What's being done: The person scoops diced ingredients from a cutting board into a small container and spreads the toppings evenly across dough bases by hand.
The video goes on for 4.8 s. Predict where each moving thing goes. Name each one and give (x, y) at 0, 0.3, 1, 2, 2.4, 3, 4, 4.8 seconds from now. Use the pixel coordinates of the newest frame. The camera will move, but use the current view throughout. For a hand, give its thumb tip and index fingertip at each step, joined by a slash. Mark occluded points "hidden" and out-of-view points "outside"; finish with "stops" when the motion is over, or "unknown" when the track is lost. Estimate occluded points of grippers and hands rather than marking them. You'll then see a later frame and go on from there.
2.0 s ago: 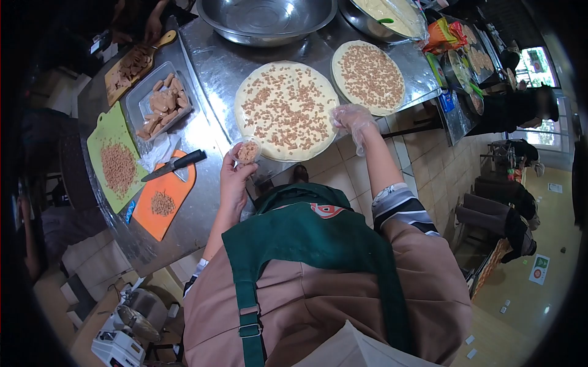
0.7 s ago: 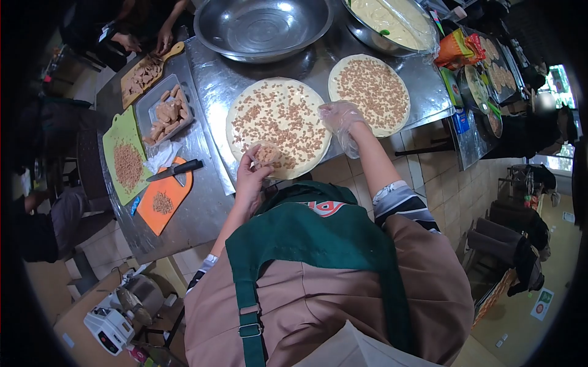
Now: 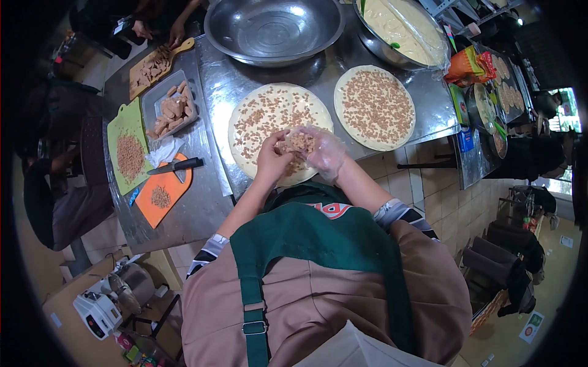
small clear plastic cup: (288, 144) (275, 147) (263, 156) (258, 159) (260, 158) (287, 138) (255, 160) (244, 167)
left hand: (285, 156)/(287, 133) (279, 162)/(271, 140) (268, 172)/(257, 149) (264, 174)/(251, 152) (267, 173)/(254, 152) (283, 150)/(283, 127) (264, 171)/(247, 151) (254, 179)/(237, 161)
right hand: (307, 126)/(297, 129) (324, 113)/(321, 111) (329, 131)/(327, 128) (322, 106)/(319, 100) (312, 100)/(312, 94) (291, 125)/(283, 128) (308, 94)/(306, 94) (285, 87)/(285, 84)

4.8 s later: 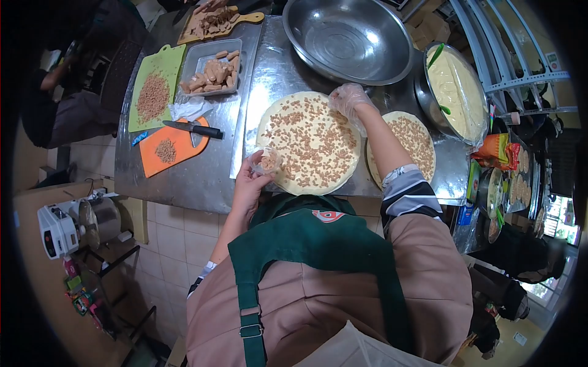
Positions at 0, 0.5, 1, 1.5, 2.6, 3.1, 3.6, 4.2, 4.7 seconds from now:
small clear plastic cup: (267, 161) (263, 162) (255, 164) (246, 166) (282, 147) (246, 157) (234, 154) (248, 153) (246, 156)
left hand: (273, 177)/(263, 152) (269, 177)/(259, 152) (262, 179)/(250, 155) (252, 181)/(241, 157) (276, 157)/(286, 136) (249, 172)/(245, 147) (237, 169)/(231, 146) (248, 168)/(244, 143) (247, 171)/(244, 146)
right hand: (334, 103)/(335, 99) (328, 98)/(324, 96) (312, 94)/(312, 93) (293, 97)/(292, 95) (295, 139)/(287, 137) (329, 102)/(326, 102) (329, 107)/(330, 106) (319, 133)/(322, 128) (319, 133)/(323, 130)

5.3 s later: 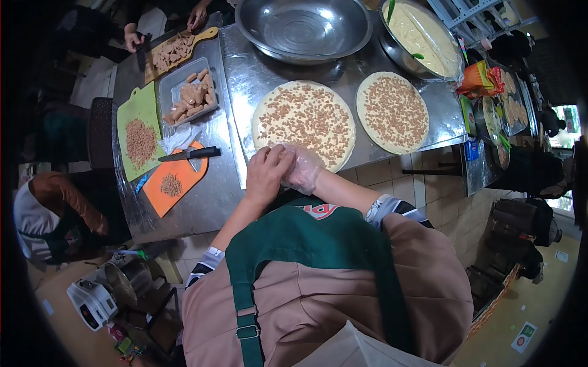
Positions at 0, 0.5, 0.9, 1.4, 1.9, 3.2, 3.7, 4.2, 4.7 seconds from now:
small clear plastic cup: (252, 161) (253, 162) (237, 176) (233, 183) (230, 182) (221, 188) (224, 186) (226, 182) (262, 169)
left hand: (280, 166)/(291, 153) (260, 174)/(248, 150) (245, 189)/(231, 168) (243, 195)/(228, 175) (241, 194)/(225, 174) (232, 199)/(217, 181) (233, 199)/(219, 179) (234, 196)/(224, 173) (260, 182)/(270, 171)
right hand: (283, 152)/(275, 150) (312, 120)/(306, 119) (318, 95)/(318, 92) (290, 95)/(289, 91) (280, 118)/(282, 114) (259, 129)/(259, 126) (272, 152)/(272, 149) (270, 140)/(270, 133) (263, 172)/(260, 168)

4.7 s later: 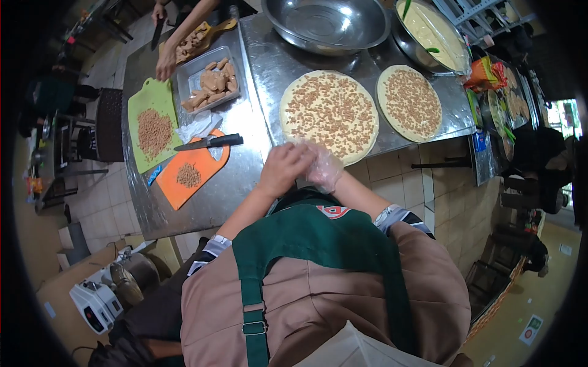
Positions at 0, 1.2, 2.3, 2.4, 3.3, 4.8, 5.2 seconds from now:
small clear plastic cup: (300, 150) (259, 180) (287, 203) (272, 210) (165, 165) (150, 159) hidden
left hand: (295, 163)/(308, 151) (268, 184)/(251, 168) (301, 211)/(279, 195) (284, 212)/(259, 200) (173, 164)/(163, 162) (157, 168)/(147, 161) (167, 207)/(159, 203)
right hand: (295, 155)/(291, 152) (347, 111)/(346, 101) (344, 193)/(341, 190) (335, 192)/(331, 190) (226, 192)/(225, 188) (154, 127)/(152, 125) (153, 115)/(154, 114)

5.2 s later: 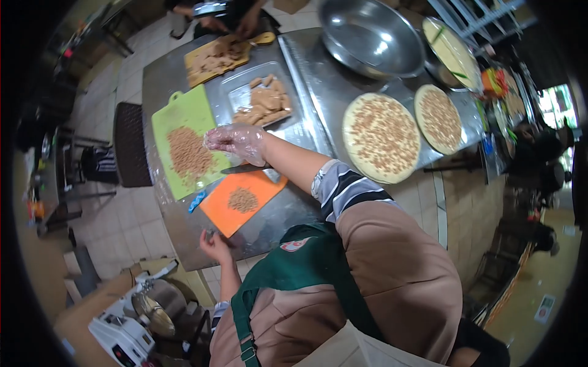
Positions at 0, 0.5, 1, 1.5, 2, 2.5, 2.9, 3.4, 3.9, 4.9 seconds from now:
left hand: (216, 235)/(205, 231) (235, 280)/(231, 280) (287, 261)/(282, 258) (282, 262)/(278, 260) (285, 262)/(278, 259) (288, 263)/(280, 259) (288, 263)/(281, 259) (292, 264)/(284, 261) (290, 261)/(284, 257) (291, 266)/(285, 262)
right hand: (218, 135)/(213, 134) (377, 114)/(372, 113) (380, 116)/(377, 115) (389, 118)/(383, 114) (383, 102)/(378, 97) (374, 117)/(369, 113) (368, 135)/(362, 130) (385, 144)/(380, 140) (375, 160)/(370, 156) (397, 105)/(393, 99)

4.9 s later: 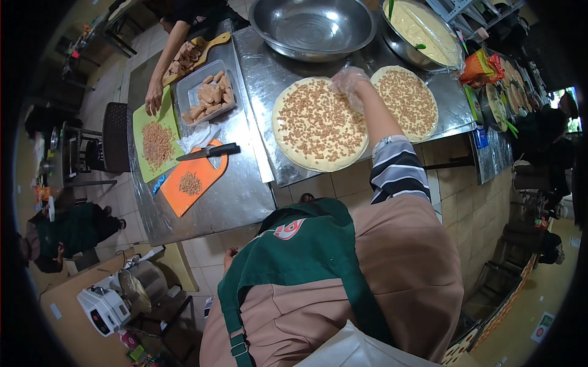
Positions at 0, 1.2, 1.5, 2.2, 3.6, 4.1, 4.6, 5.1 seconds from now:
left hand: (241, 253)/(236, 249) (241, 257)/(238, 254) (241, 254)/(238, 251) (246, 251)/(241, 246) (247, 249)/(243, 245) (231, 254)/(229, 250) (217, 270)/(215, 267) (217, 274)/(216, 272)
right hand: (337, 86)/(335, 81) (333, 78)/(329, 78) (344, 81)/(339, 81) (357, 103)/(356, 98) (360, 94)/(358, 89) (263, 104)/(260, 99) (171, 152)/(169, 147) (168, 146)/(166, 142)

